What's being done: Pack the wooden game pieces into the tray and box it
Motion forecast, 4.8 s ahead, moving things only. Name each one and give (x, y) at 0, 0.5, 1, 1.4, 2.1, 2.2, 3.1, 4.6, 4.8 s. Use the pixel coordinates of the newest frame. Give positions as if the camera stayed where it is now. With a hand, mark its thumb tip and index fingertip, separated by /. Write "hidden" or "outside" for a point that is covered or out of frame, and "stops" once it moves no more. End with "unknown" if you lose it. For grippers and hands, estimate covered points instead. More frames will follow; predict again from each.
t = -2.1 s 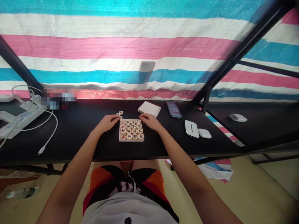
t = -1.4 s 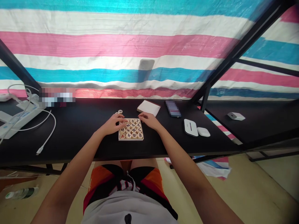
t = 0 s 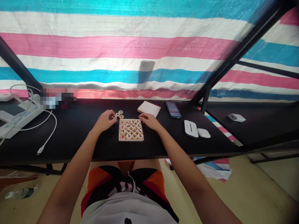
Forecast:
round wooden chess piece: hidden hidden hidden (124, 125) (123, 125) (124, 125) (119, 116) (121, 114) (121, 114)
left hand: (116, 119)/(115, 118) (118, 120)/(117, 121) (118, 120)/(120, 118) (126, 128)/(126, 124) (127, 129)/(129, 125) (128, 128)/(128, 125) (117, 120)/(115, 120) (124, 132)/(123, 130) (122, 137)/(124, 130)

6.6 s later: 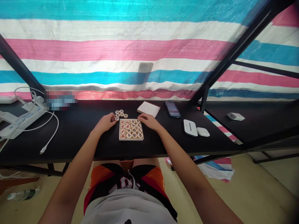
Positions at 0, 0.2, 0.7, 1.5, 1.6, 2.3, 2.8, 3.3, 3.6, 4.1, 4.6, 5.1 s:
left hand: (117, 121)/(116, 120) (117, 122)/(116, 123) (117, 121)/(119, 121) (121, 121)/(121, 121) (122, 122)/(122, 121) (126, 132)/(125, 127) (126, 124)/(125, 124) (129, 127)/(132, 122) (129, 127)/(131, 123) (131, 128)/(133, 125) (132, 129)/(134, 124) (133, 130)/(136, 124)

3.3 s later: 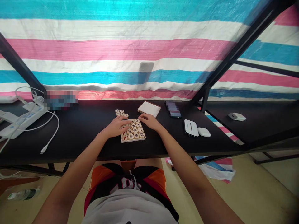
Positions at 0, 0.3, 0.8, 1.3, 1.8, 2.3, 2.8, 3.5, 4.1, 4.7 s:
round wooden chess piece: hidden hidden hidden hidden hidden (126, 125) (114, 116) (113, 116) (114, 117) (117, 116)
left hand: (129, 127)/(132, 122) (129, 127)/(131, 123) (131, 128)/(133, 125) (132, 129)/(134, 124) (133, 130)/(136, 124) (132, 127)/(134, 123) (119, 115)/(121, 113) (116, 120)/(116, 113) (115, 120)/(114, 120) (117, 121)/(119, 120)

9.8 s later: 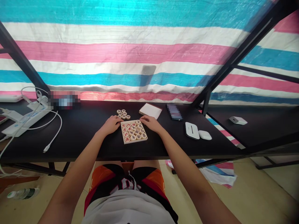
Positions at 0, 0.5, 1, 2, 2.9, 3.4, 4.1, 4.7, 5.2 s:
left hand: (120, 123)/(124, 122) (120, 123)/(123, 122) (120, 123)/(123, 122) (120, 123)/(124, 122) (128, 126)/(130, 126) (134, 131)/(137, 125) (130, 130)/(132, 128) (121, 122)/(117, 122) (120, 121)/(121, 120)

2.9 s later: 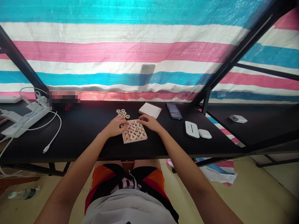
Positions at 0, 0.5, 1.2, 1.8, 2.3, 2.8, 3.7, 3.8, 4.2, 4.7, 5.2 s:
left hand: (128, 126)/(129, 126) (134, 130)/(136, 125) (130, 130)/(132, 127) (120, 121)/(117, 121) (119, 121)/(121, 119) (122, 121)/(123, 121) (125, 126)/(125, 125) stops

